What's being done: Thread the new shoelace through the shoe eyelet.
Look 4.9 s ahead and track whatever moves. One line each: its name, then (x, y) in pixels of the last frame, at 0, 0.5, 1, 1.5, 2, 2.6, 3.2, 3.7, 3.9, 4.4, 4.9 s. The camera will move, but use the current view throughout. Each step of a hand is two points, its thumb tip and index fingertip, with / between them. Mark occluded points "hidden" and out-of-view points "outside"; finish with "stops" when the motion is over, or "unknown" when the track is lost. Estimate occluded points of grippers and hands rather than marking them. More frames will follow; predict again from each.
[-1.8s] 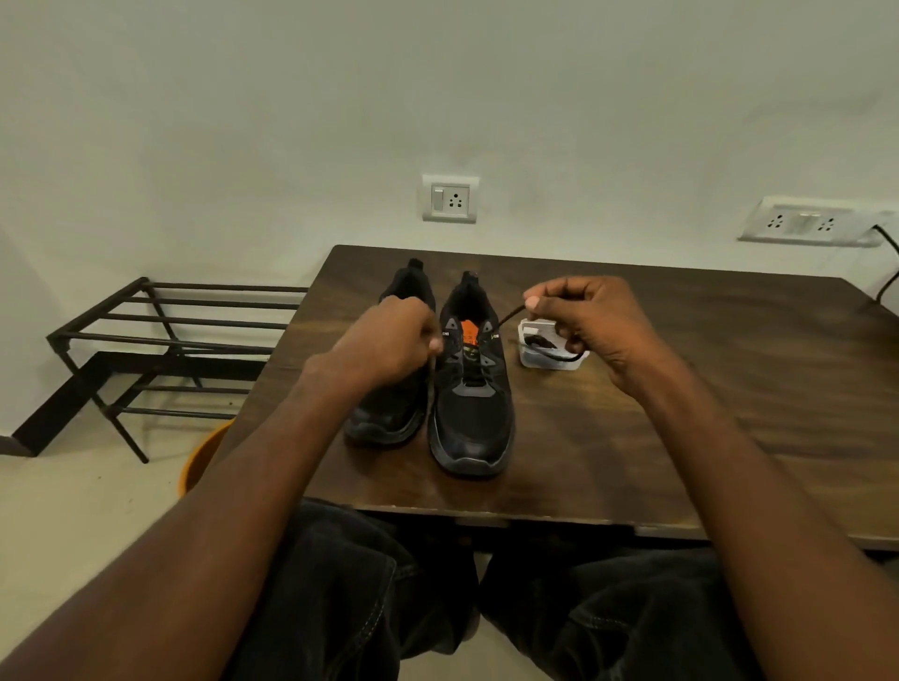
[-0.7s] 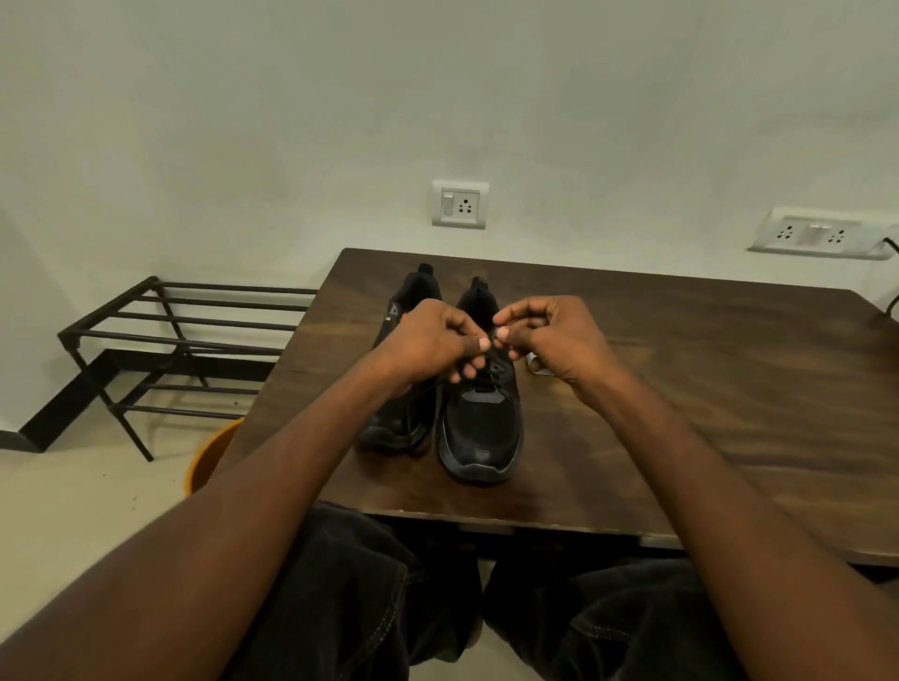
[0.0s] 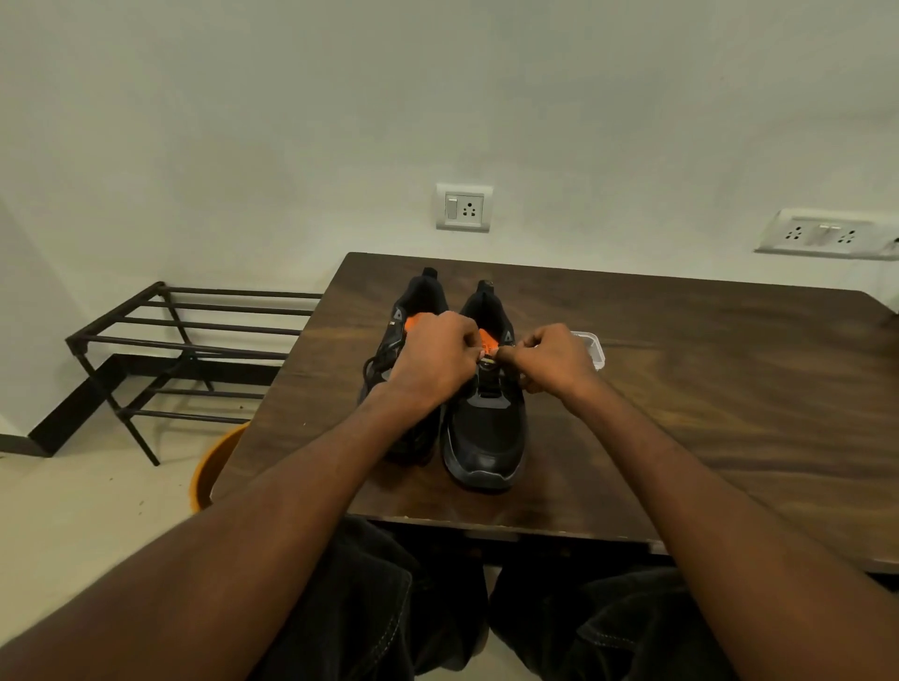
black shoelace: (492, 359) (498, 361) (498, 364) (499, 363) (500, 363) (505, 373) (524, 378) (531, 367) (521, 373) (516, 378) (532, 371)
left hand: (475, 345)/(480, 351) (490, 355)/(492, 367) (491, 363)/(491, 372) (491, 363)/(492, 371) (496, 359)/(500, 369) (486, 363)/(495, 356) (463, 351)/(481, 362) (465, 351)/(481, 362) (470, 354)/(482, 363) (466, 361)/(484, 368) (461, 365)/(485, 367)
right hand: (494, 350)/(514, 368) (504, 352)/(514, 360) (499, 351)/(513, 360) (501, 353)/(512, 363) (505, 354)/(514, 365) (513, 379)/(510, 377) (557, 353)/(553, 340) (550, 362)/(547, 366) (529, 375)/(525, 362) (521, 383)/(519, 386) (575, 371)/(578, 359)

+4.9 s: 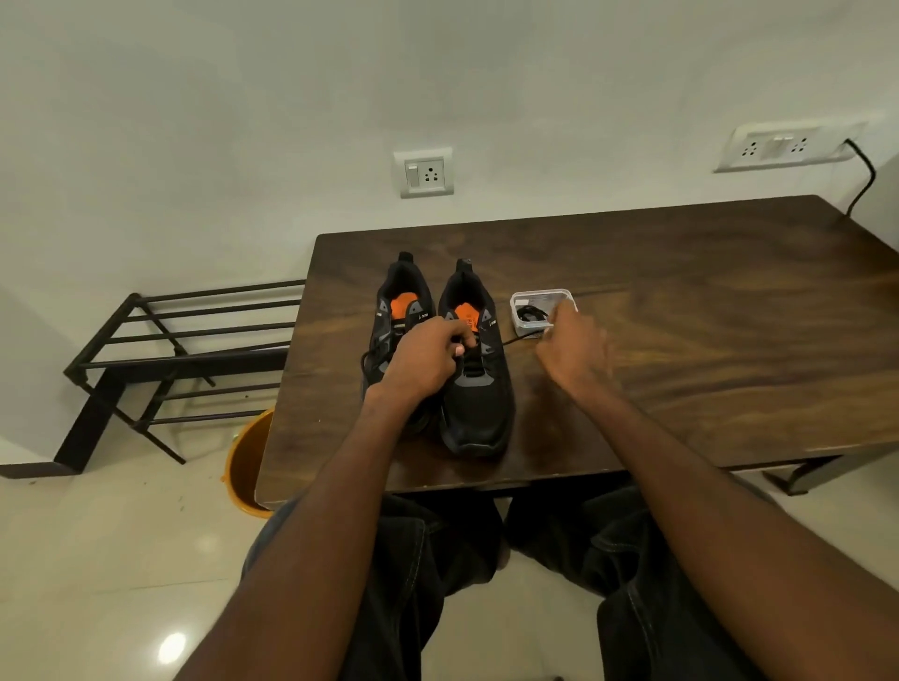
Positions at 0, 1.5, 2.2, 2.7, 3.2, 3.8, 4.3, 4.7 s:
black shoelace: (514, 340) (491, 349) (487, 345) (507, 369) (505, 356) (485, 348) (487, 350) (496, 350)
left hand: (450, 347)/(472, 347) (452, 347)/(461, 327) (450, 344)/(456, 328) (465, 370)/(458, 341) (459, 356)/(458, 325) (450, 349)/(452, 335) (451, 352)/(453, 340) (451, 359)/(457, 348)
right hand: (552, 335)/(554, 322) (504, 351)/(504, 331) (494, 351)/(493, 348) (507, 390)/(508, 359) (512, 366)/(512, 337) (497, 346)/(497, 331) (498, 352)/(494, 347) (520, 350)/(512, 346)

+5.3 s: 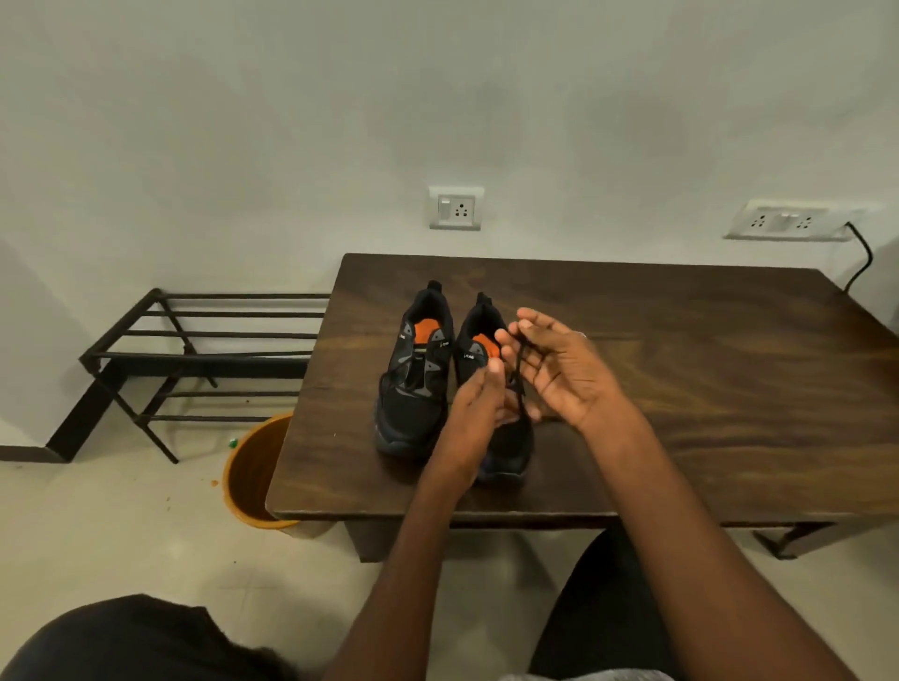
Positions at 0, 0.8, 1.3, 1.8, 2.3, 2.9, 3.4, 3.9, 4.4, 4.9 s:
black shoelace: (517, 374) (499, 370) (510, 384) (499, 390) (536, 395) (497, 372) (500, 372) (499, 376) (494, 370) (492, 371)
left hand: (502, 364)/(521, 371) (489, 374)/(487, 359) (488, 383)/(483, 369) (492, 385)/(493, 363) (484, 418)/(468, 386) (487, 361)/(492, 366) (467, 386)/(497, 348) (460, 369)/(481, 329) (472, 379)/(493, 346) (474, 368)/(487, 345)
right hand: (523, 329)/(520, 314) (513, 386)/(504, 364) (525, 377)/(522, 345) (504, 387)/(493, 381) (557, 387)/(545, 381) (502, 372)/(494, 356) (504, 356)/(494, 353) (504, 364)/(494, 364) (499, 368)/(502, 365) (496, 366)/(494, 359)

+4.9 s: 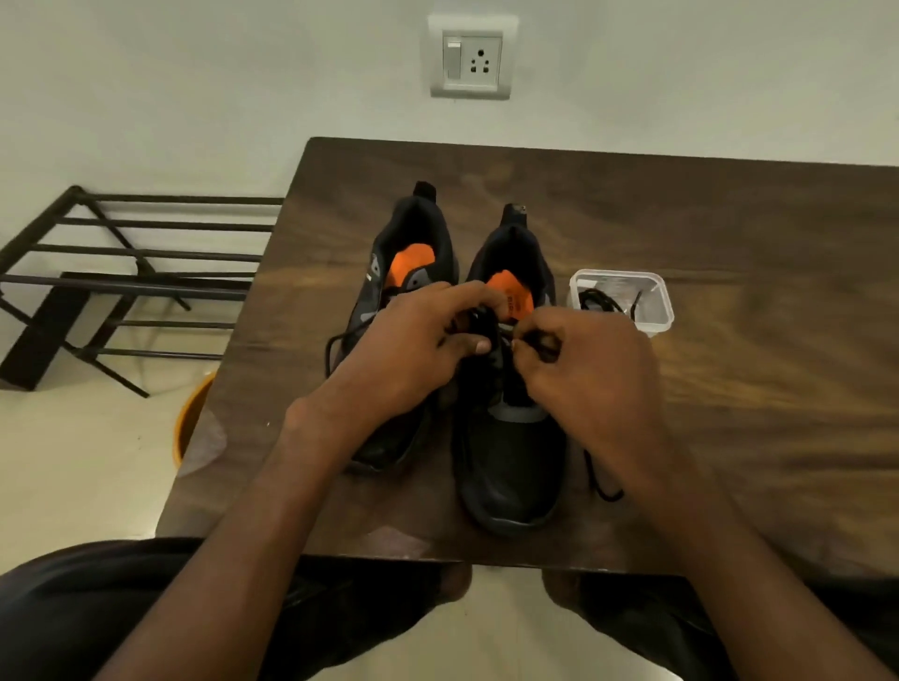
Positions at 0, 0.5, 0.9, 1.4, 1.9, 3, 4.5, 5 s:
black shoelace: (508, 348) (496, 335) (504, 341) (500, 344) (501, 352) (507, 340) (509, 366) (567, 354)
left hand: (479, 340)/(503, 304) (478, 339)/(503, 306) (474, 333)/(496, 301) (467, 340)/(501, 300) (479, 337)/(493, 338) (492, 302)/(483, 298) (462, 332)/(458, 335) (598, 287)/(592, 309)
right hand: (516, 341)/(514, 328) (506, 337)/(500, 332) (513, 341)/(502, 338) (512, 334)/(502, 340) (492, 353)/(487, 334) (488, 385)/(525, 306) (543, 353)/(555, 372) (605, 315)/(601, 294)

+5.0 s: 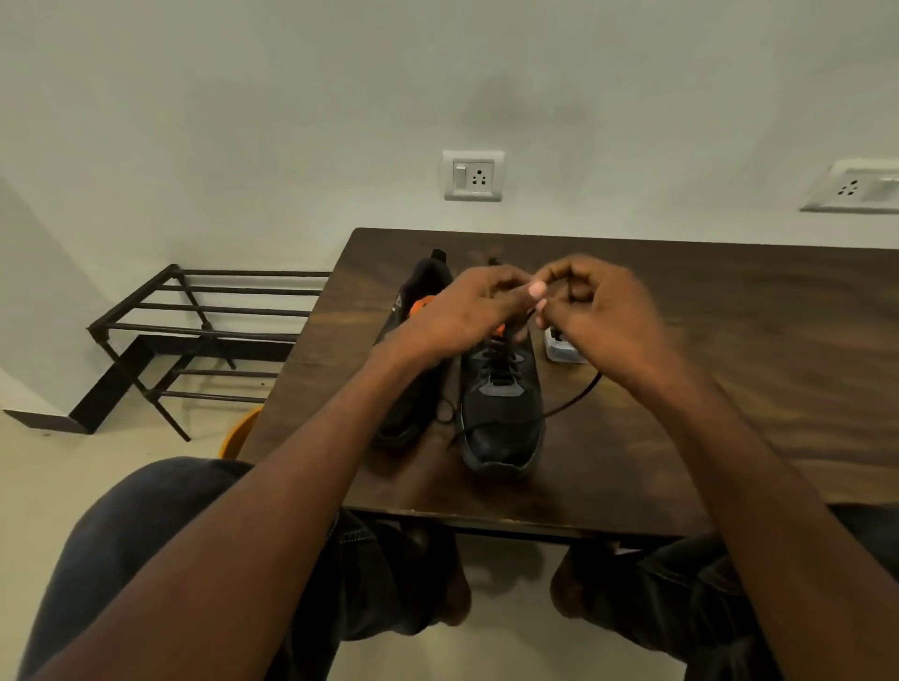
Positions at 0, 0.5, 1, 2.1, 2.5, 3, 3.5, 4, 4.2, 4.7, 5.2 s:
black shoelace: (521, 331) (496, 349) (499, 327) (501, 337) (497, 341) (507, 348) (507, 349) (510, 348) (513, 348) (516, 350) (503, 350)
left hand: (536, 287)/(538, 307) (445, 325)/(453, 327) (468, 305)/(463, 327) (511, 323)/(512, 330) (481, 320)/(481, 333) (496, 333)/(500, 330) (494, 332)/(495, 328) (506, 336)/(512, 339) (505, 334)/(507, 330) (502, 337)/(510, 331) (474, 341)/(504, 334)
right hand: (541, 303)/(535, 288) (530, 317)/(532, 318) (531, 313)/(535, 320) (520, 321)/(520, 314) (527, 326)/(491, 311) (513, 344)/(490, 323) (538, 339)/(510, 328) (529, 342)/(509, 328) (527, 339)/(508, 319) (520, 347)/(524, 351) (519, 352)/(524, 343)

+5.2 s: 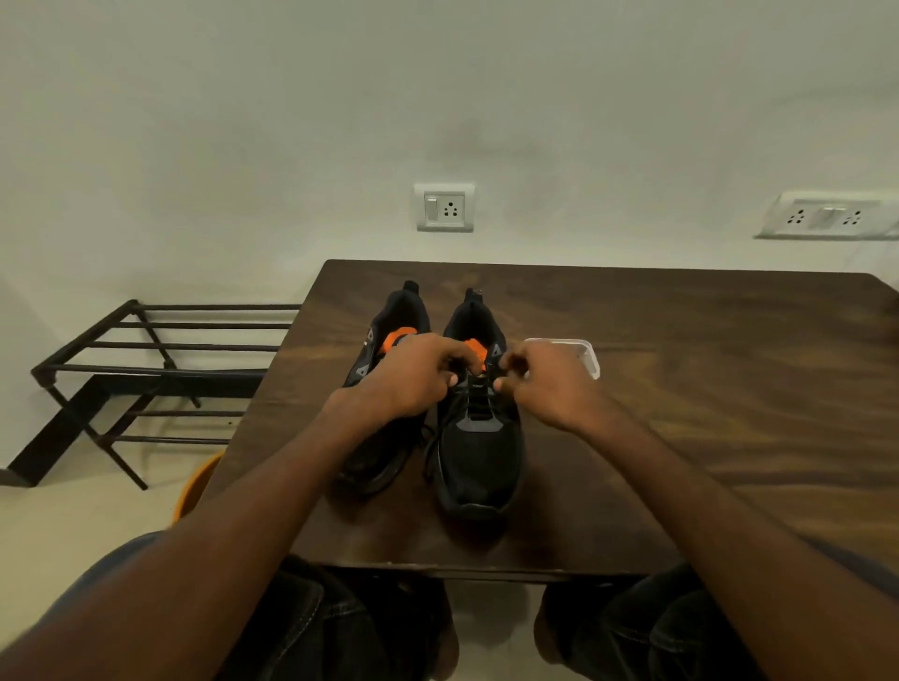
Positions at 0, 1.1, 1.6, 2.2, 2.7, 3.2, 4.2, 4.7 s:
black shoelace: (480, 383) (481, 384) (514, 366) (484, 394) (492, 384) (500, 361) (476, 359) (468, 367)
left hand: (450, 375)/(481, 367) (453, 372)/(471, 334) (450, 373)/(461, 332) (454, 375)/(462, 334) (462, 353)/(458, 325) (451, 295)/(453, 325) (443, 362)/(472, 338) (446, 363)/(465, 348)
right hand: (497, 385)/(502, 376) (489, 384)/(492, 371) (532, 357)/(542, 353) (492, 390)/(495, 376) (498, 377)/(514, 394) (546, 338)/(557, 352) (485, 349)/(469, 346) (467, 363)/(457, 358)

